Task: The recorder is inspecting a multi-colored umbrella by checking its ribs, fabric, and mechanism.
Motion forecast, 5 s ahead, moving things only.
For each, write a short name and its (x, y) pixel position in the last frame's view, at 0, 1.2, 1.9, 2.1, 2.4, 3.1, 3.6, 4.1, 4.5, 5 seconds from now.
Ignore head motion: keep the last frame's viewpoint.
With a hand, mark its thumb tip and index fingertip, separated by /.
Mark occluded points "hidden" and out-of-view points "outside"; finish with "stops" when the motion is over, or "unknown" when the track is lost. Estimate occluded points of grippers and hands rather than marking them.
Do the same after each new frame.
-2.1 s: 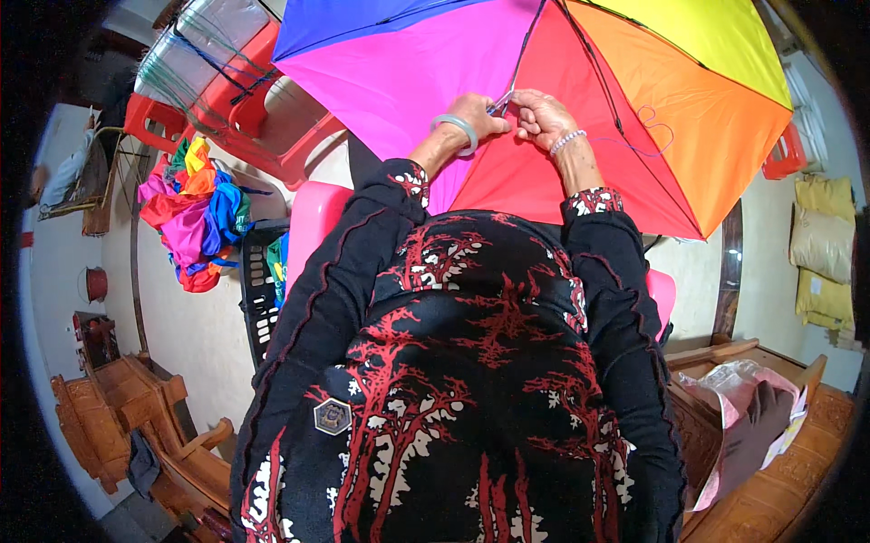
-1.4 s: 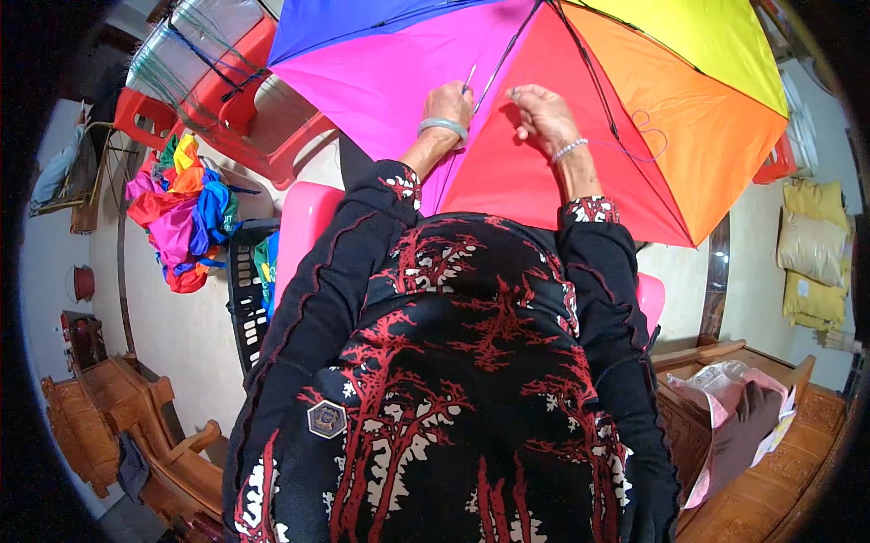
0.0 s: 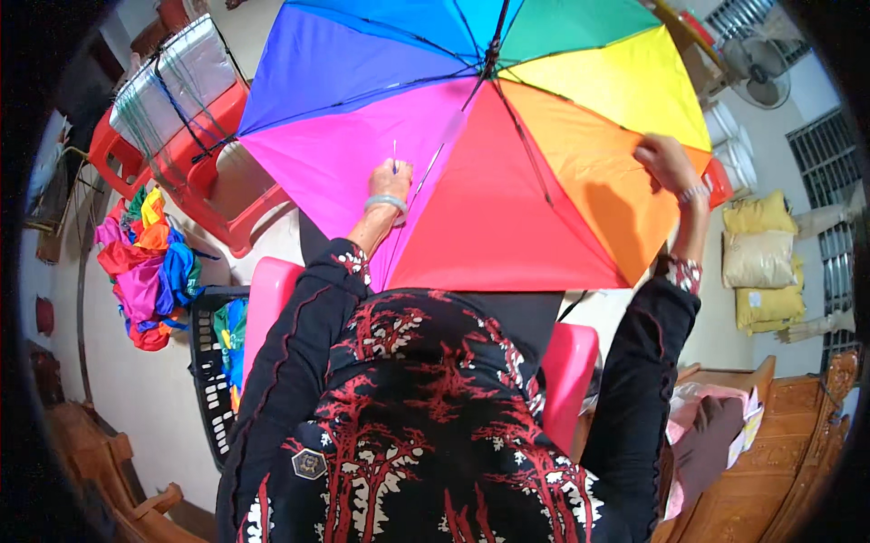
rainbow umbrella: (483, 102) (486, 85) (490, 88) (484, 96) (484, 113) (477, 138) (474, 155) (461, 160) stops
small purple thread snips: (394, 160) (399, 166) (434, 181) (436, 182) (426, 171) (426, 182) (412, 177) (406, 175) stops
needle with purple thread: (639, 147) (787, 217) (668, 200) (648, 192) (630, 206) (670, 151) (466, 152) (436, 171) (432, 179) (428, 182)
left hand: (409, 165)/(405, 174) (411, 167)/(410, 177) (433, 195)/(418, 189) (432, 195)/(418, 188) (418, 185)/(409, 177) (426, 188)/(416, 186) (422, 189)/(419, 199) (417, 186)/(414, 198) (420, 187)/(419, 196) (423, 186)/(423, 195)
right hand: (640, 154)/(641, 163) (803, 229)/(799, 223) (671, 201)/(671, 200) (650, 195)/(651, 194) (633, 209)/(632, 211) (673, 152)/(673, 145) (468, 157)/(465, 156) (443, 183)/(442, 179) (442, 192)/(437, 186) (432, 187)/(433, 186)

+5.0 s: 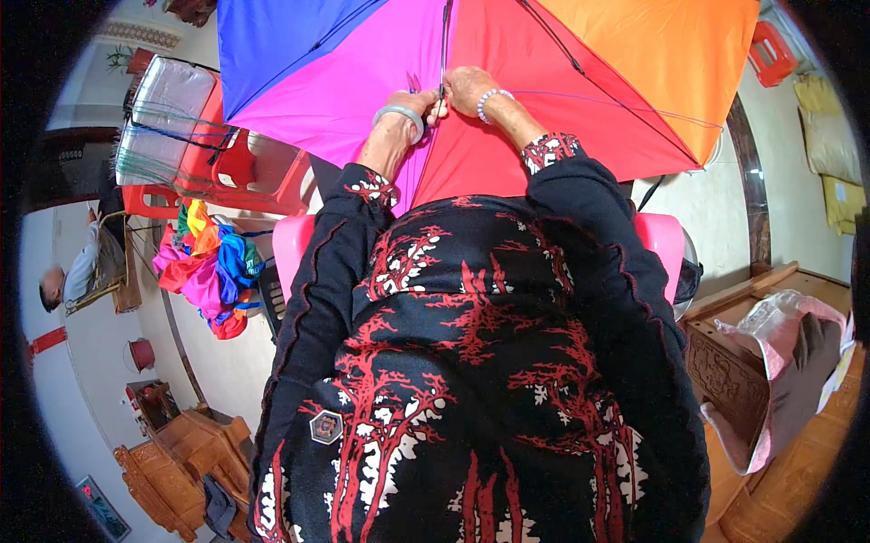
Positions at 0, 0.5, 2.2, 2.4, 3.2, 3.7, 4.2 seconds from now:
rainbow umbrella: (470, 54) (471, 53) (467, 47) (466, 47) (478, 37) (481, 20) (483, 23)
small purple thread snips: (412, 87) (415, 85) (402, 88) (403, 87) (418, 86) (434, 85) (439, 83)
needle with purple thread: (444, 86) (445, 83) (442, 83) (441, 84) (464, 42) (507, 33) (457, 88)
left hand: (438, 91)/(443, 100) (440, 91)/(444, 100) (419, 90)/(423, 93) (422, 91)/(427, 95) (434, 89)/(442, 96) (445, 90)/(453, 100) (456, 99)/(457, 103)
right hand: (450, 89)/(453, 88) (450, 87)/(454, 89) (448, 85)/(446, 90) (447, 86)/(445, 90) (479, 43)/(482, 44) (506, 29)/(511, 36) (457, 85)/(462, 82)

